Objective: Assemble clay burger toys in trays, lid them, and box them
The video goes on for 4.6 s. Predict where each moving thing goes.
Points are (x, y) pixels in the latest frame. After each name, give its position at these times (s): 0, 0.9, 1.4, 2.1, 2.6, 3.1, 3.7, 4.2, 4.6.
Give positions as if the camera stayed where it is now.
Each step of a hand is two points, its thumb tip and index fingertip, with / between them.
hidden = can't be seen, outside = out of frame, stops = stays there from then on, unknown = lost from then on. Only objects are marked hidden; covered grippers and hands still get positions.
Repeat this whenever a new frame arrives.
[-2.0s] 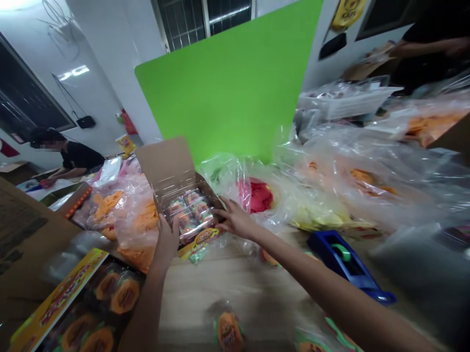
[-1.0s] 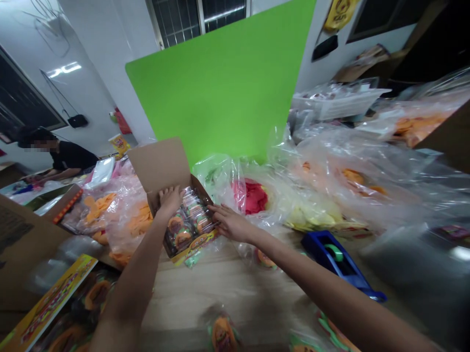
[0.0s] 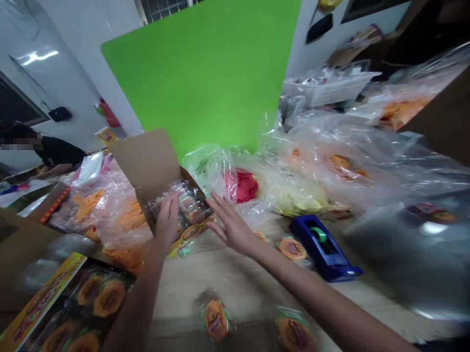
clay burger in clear clamshell: (259, 238) (255, 240) (259, 246) (281, 254) (246, 245) (192, 206) (201, 207) stops
left hand: (177, 201)/(184, 195) (253, 235)/(248, 237) (254, 239)/(253, 241) (280, 247)/(265, 240) (241, 237)/(224, 230) (194, 209)/(180, 197) (284, 243)/(272, 238) (289, 251)/(270, 242) (288, 240)/(270, 230)
right hand: (205, 228)/(200, 203) (348, 257)/(339, 265) (363, 288)/(363, 303) (307, 278)/(310, 292) (317, 258)/(304, 270) (345, 262)/(346, 266) (360, 281)/(360, 291) (376, 290)/(367, 295) (318, 277)/(323, 294)

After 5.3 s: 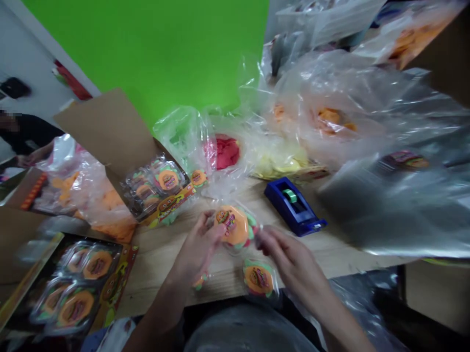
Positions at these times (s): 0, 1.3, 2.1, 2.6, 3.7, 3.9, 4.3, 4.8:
clay burger in clear clamshell: (234, 227) (144, 199) stops
clay burger in clear clamshell: hidden (291, 253) (256, 217) (253, 229) (169, 172) (158, 164) stops
left hand: (221, 221)/(217, 212) (288, 247)/(276, 234) (258, 222)/(242, 207) (258, 236)/(238, 215) unknown
right hand: (262, 228)/(256, 242) (317, 232)/(319, 239) (288, 255)/(292, 270) (278, 259)/(276, 267) (322, 226)/(320, 229) (319, 222)/(318, 224) (307, 213)/(308, 220) (318, 231)/(319, 237)

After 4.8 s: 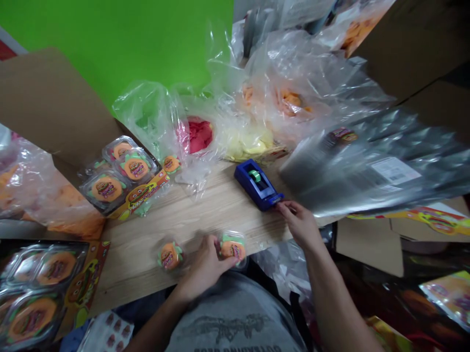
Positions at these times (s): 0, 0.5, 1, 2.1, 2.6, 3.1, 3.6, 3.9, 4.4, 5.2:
clay burger in clear clamshell: (233, 249) (205, 221) (205, 226) (88, 173) (93, 174) stops
clay burger in clear clamshell: (170, 256) (170, 256) (170, 256) (170, 256) (170, 256) (172, 241) (172, 230) (178, 227) (179, 230) (76, 159)
left hand: (235, 257)/(222, 247) (189, 217)/(189, 203) (192, 230)/(184, 205) (89, 165)/(83, 166) (140, 231)/(143, 222) (172, 239)/(164, 235) (158, 225)/(159, 212) (165, 230)/(156, 214) (169, 224)/(166, 217) (87, 163)/(83, 153)
right hand: (278, 203)/(279, 209) (269, 227)/(265, 235) (226, 237)/(235, 251) (276, 203)/(273, 205) (267, 192)/(271, 197) (276, 204)/(278, 209) (228, 254)/(233, 266) (202, 235)/(210, 249) (196, 241)/(197, 254) (278, 208)/(279, 210)

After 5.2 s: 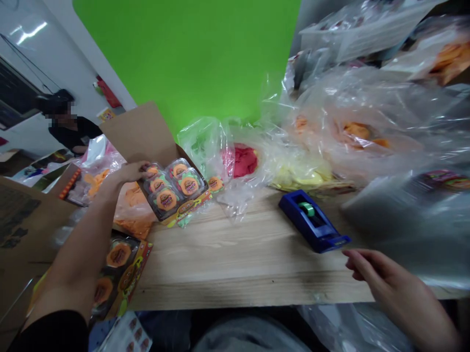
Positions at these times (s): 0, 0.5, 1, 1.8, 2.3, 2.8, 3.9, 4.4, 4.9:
cardboard display box with hinged lid: (166, 180) (166, 180) (166, 180) (166, 180) (166, 180) (166, 180) (170, 178) (167, 177) (189, 237)
clay burger in clear clamshell: (214, 183) (214, 183) (220, 184) (237, 190) (258, 227) (254, 239) (173, 158) (218, 228) (218, 228)
left hand: (153, 174)/(150, 166) (215, 174)/(213, 171) (228, 177)/(223, 176) (239, 183)/(229, 190) (259, 217)/(255, 212) (259, 235)/(248, 231) (175, 157)/(174, 155) (135, 185)/(154, 183) (137, 252)/(166, 238)
right hand: (344, 254)/(344, 257) (327, 229)/(329, 236) (343, 243)/(345, 252) (344, 255)/(346, 264) (290, 245)/(297, 265) (268, 252)/(272, 266) (201, 171)/(201, 176) (193, 163)/(184, 175) (231, 226)/(218, 224)

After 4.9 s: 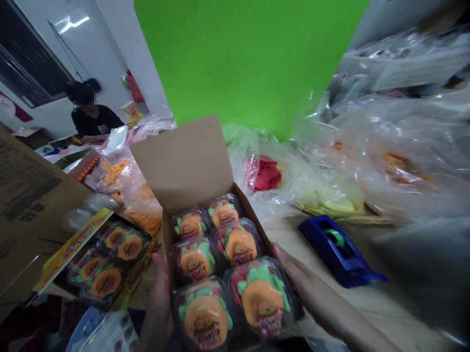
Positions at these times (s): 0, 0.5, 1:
cardboard display box with hinged lid: (214, 244) (228, 260) (226, 255)
left hand: (159, 250)/(184, 240) (174, 266)/(190, 243) (211, 331)/(201, 287)
right hand: (272, 244)/(247, 236) (293, 296)/(275, 264) (262, 339)/(272, 289)

